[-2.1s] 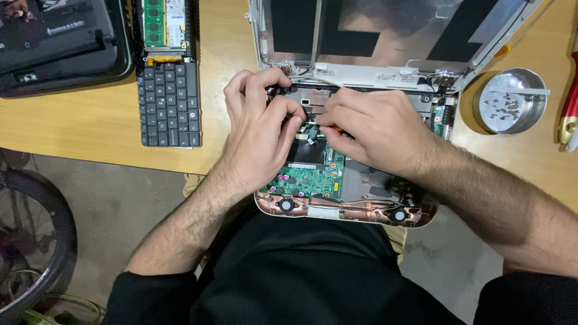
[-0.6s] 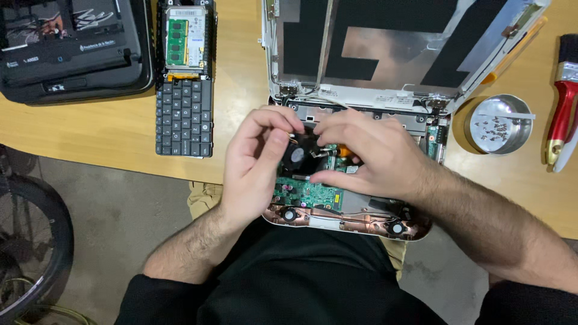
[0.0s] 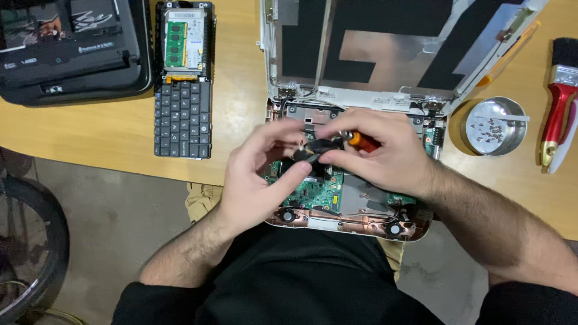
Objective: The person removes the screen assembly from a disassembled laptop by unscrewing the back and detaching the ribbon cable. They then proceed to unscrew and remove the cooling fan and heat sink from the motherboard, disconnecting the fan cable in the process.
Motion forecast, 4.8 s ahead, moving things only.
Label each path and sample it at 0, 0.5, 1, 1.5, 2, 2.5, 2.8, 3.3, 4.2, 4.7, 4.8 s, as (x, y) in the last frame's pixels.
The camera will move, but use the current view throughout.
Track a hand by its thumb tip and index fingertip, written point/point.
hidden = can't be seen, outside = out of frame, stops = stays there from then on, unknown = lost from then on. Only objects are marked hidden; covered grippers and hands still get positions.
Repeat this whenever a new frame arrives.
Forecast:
small silver and black cooling fan: (316, 150) (233, 121) (186, 100) stops
orange-handled screwdriver: (359, 140) (353, 137) (352, 133) (356, 118) (344, 141) (338, 148) (327, 147) (321, 144) (311, 142) hidden hidden
left hand: (307, 165)/(299, 124) (225, 130)/(221, 131) (167, 124)/(183, 108) (264, 144)/(269, 131) (291, 143)/(294, 135) (293, 142)/(296, 137) stops
right hand: (319, 162)/(318, 132) (318, 151)/(320, 135) (323, 137)/(319, 131) (344, 109)/(329, 100) (329, 148)/(319, 133) (335, 142)/(328, 140) (327, 144)/(319, 139) (327, 139)/(318, 138) (328, 148)/(320, 140) (324, 145)/(321, 143) (321, 144)/(323, 145)

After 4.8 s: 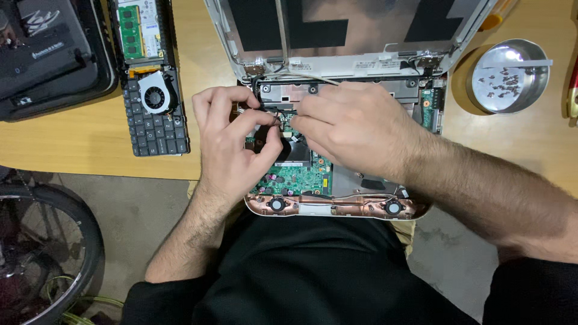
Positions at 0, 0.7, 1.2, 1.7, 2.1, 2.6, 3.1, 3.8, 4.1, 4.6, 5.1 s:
orange-handled screwdriver: hidden hidden hidden hidden hidden (297, 112) (316, 138) (315, 138) (319, 135) stops
left hand: (273, 123)/(273, 121) (276, 120)/(273, 122) (277, 122)/(276, 119) (280, 120)/(277, 120) (275, 120)/(274, 120) (272, 118)/(270, 118) (269, 124)/(270, 123) (266, 136)/(271, 134) stops
right hand: (303, 124)/(305, 125) (303, 121)/(301, 121) (301, 112)/(308, 123) (301, 115)/(311, 124) (302, 125)/(295, 118) (312, 113)/(315, 112) (310, 139)/(316, 125) (310, 135)/(312, 128) (312, 132)/(310, 126) (313, 133)/(314, 127) (313, 135)/(315, 126)

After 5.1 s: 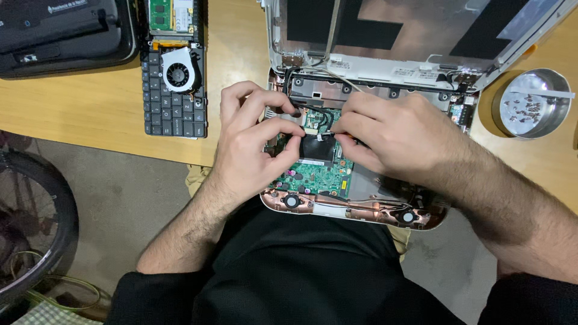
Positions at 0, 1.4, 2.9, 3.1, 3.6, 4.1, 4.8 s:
orange-handled screwdriver: (345, 136) (350, 133) (364, 110) (366, 108) (372, 131) (363, 130) (378, 142)
left hand: (297, 128)/(298, 132) (310, 140)/(304, 132) (317, 118)/(312, 118) (318, 117)/(311, 117) (341, 139)/(340, 122) (340, 129)/(347, 116) (340, 122)/(348, 117)
right hand: (339, 135)/(341, 127) (345, 133)/(342, 129) (353, 100)/(352, 100) (357, 100)/(355, 98) (381, 132)/(382, 121) (372, 131)/(383, 127) (376, 146)/(375, 132)

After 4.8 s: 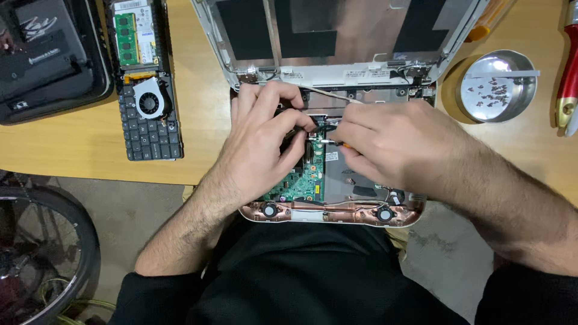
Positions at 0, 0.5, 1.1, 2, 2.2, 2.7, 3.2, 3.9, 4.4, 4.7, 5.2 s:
orange-handled screwdriver: (343, 144) (340, 145) (343, 155) (342, 159) (342, 158) (338, 155) (352, 176) (379, 188) (383, 183) (378, 181) (376, 181)
left hand: (302, 130)/(307, 125) (299, 126)/(309, 125) (298, 130)/(306, 129) (313, 131)/(308, 128) (315, 131)/(310, 129) (312, 131)/(309, 130) (297, 119)/(295, 118) (291, 134)/(286, 125) (288, 144)/(289, 135) (296, 144)/(305, 135) (290, 159)/(290, 134)
right hand: (342, 148)/(339, 135) (340, 150)/(342, 142) (331, 155)/(337, 142) (330, 151)/(338, 150) (331, 151)/(337, 149) (328, 149)/(336, 148) (334, 172)/(343, 167) (364, 189)/(362, 176) (363, 180)/(364, 171) stops

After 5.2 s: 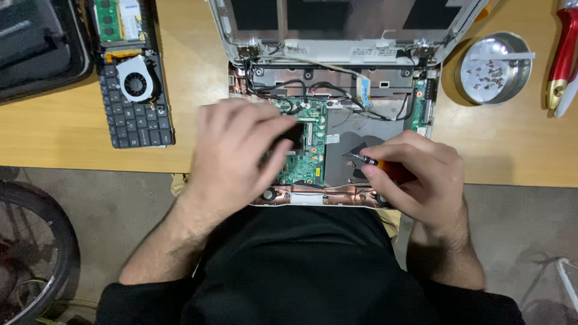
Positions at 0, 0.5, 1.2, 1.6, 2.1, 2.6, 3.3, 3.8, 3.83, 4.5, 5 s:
orange-handled screwdriver: (381, 165) (384, 165) (357, 182) (362, 184) (363, 183) (358, 187) (442, 158) (450, 158) (449, 158) (409, 170) (321, 185)
left hand: (292, 144)/(291, 118) (248, 142)/(248, 143) (234, 133)/(232, 144) (242, 130)/(236, 134) (242, 128)/(235, 132) (242, 127)/(235, 131) (197, 132)/(201, 128) (232, 156)/(234, 145) (230, 153)/(234, 145) (294, 182)/(296, 176) (294, 178)/(291, 177)
right hand: (364, 167)/(366, 156) (364, 166)/(369, 153) (342, 186)/(351, 177) (345, 185)/(350, 181) (342, 185)/(342, 180) (341, 189)/(343, 183) (431, 152)/(416, 156) (446, 166)/(428, 157) (443, 165)/(425, 157) (412, 172)/(384, 170) (327, 185)/(325, 175)

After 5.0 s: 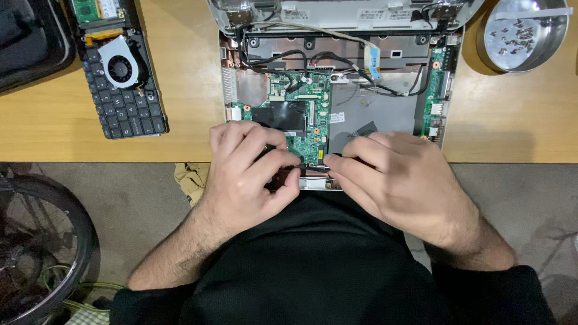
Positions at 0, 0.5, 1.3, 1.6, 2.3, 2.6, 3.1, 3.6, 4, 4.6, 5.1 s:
orange-handled screwdriver: (327, 170) (322, 168) (321, 167) (321, 170) (446, 174) (461, 172) (435, 175) (415, 177) (409, 176) stops
open white disassembled laptop: (339, 63) (339, 63) (339, 63) (339, 63) (339, 63) (334, 66) (322, 57) (310, 55) stops
left hand: (297, 164)/(294, 163) (291, 165)/(291, 162) (294, 161)/(295, 161) (294, 166)/(294, 160) (295, 170)/(290, 172) (315, 193)/(296, 171) (288, 185)/(275, 165) (343, 173)/(344, 163) (363, 160)/(368, 151) (358, 157)/(364, 150) (360, 154)/(364, 152)
right hand: (333, 170)/(331, 159) (325, 165)/(331, 161) (324, 166)/(345, 170) (325, 169)/(350, 173) (430, 162)/(434, 152) (444, 159)/(447, 154) (416, 168)/(418, 156) (392, 172)/(398, 163) (394, 164)/(396, 170) stops

